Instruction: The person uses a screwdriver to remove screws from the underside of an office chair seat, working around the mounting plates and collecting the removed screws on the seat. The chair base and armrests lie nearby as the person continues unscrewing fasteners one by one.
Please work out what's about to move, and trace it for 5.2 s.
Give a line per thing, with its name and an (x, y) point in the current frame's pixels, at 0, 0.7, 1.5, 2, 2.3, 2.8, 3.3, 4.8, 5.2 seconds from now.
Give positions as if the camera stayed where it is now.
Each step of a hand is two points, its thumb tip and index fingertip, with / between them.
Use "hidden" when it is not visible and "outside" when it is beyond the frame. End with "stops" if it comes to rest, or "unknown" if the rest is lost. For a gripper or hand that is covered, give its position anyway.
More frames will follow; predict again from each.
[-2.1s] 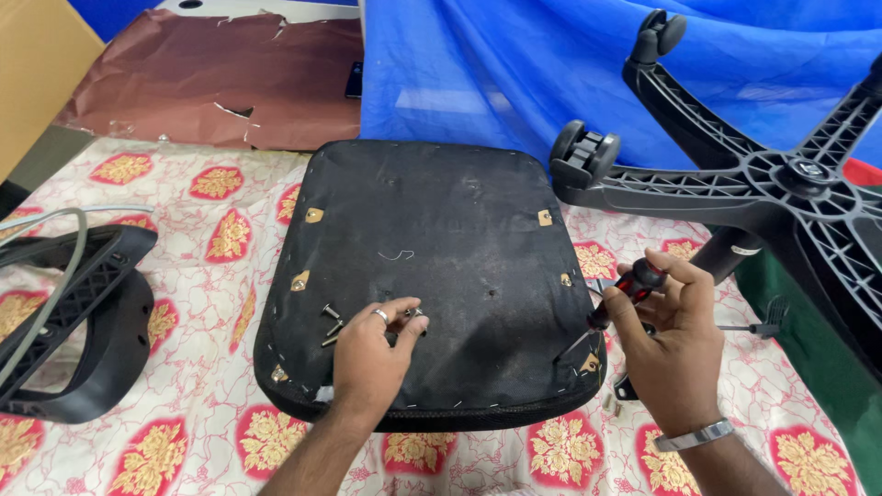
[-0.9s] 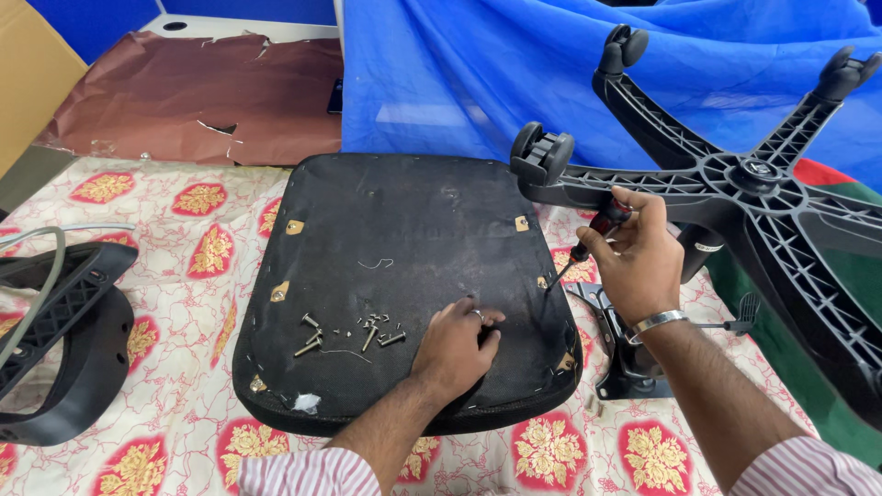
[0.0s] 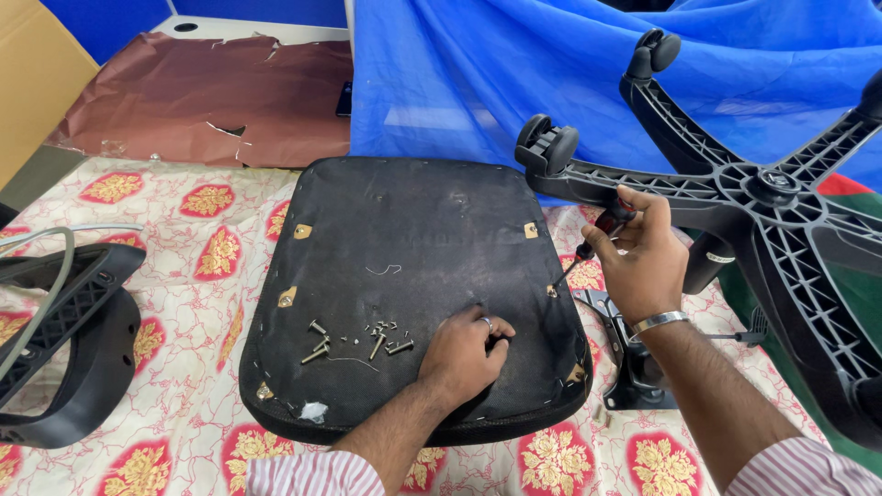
red and black screwdriver: (591, 242) (590, 250) (603, 254) (591, 251) (595, 251) (596, 252) (592, 257) (570, 255) (585, 254)
left hand: (504, 344)/(508, 337) (505, 352)/(507, 342) (556, 348)/(546, 272) (557, 343)/(551, 284) stops
right hand: (586, 230)/(625, 196) (580, 243)/(618, 207) (610, 234)/(643, 218) (588, 229)/(617, 226) (607, 227)/(630, 216) (601, 230)/(627, 222) (601, 205)/(620, 223) (571, 227)/(582, 214) (594, 229)/(611, 220)

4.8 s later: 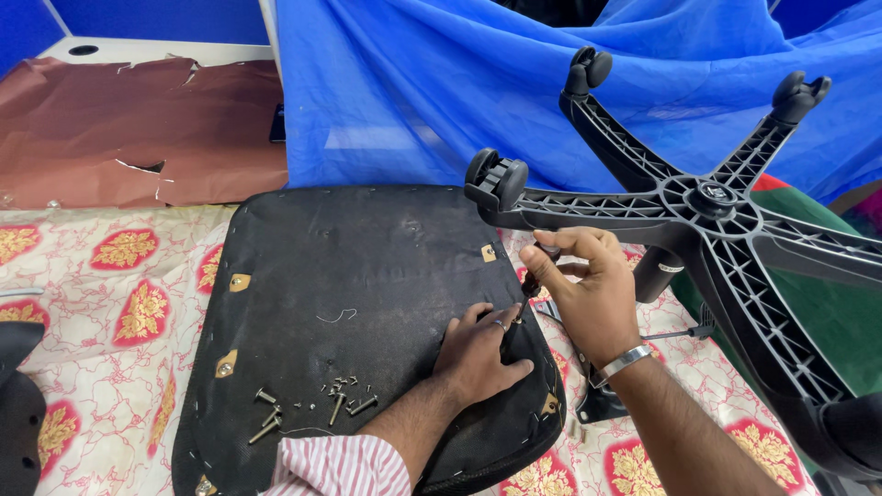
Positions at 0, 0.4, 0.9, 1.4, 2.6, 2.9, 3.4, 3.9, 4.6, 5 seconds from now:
red and black screwdriver: (532, 282) (547, 280) (549, 282) (551, 278) (551, 281) (550, 282) (553, 281) stops
right hand: (529, 253)/(540, 238) (553, 254)/(569, 242) (561, 254)/(574, 233) (561, 253)/(575, 226) (565, 253)/(578, 233) (561, 258)/(579, 236) (566, 253)/(582, 232) (571, 250)/(582, 224) (563, 251)/(578, 234) (564, 248)/(581, 227)

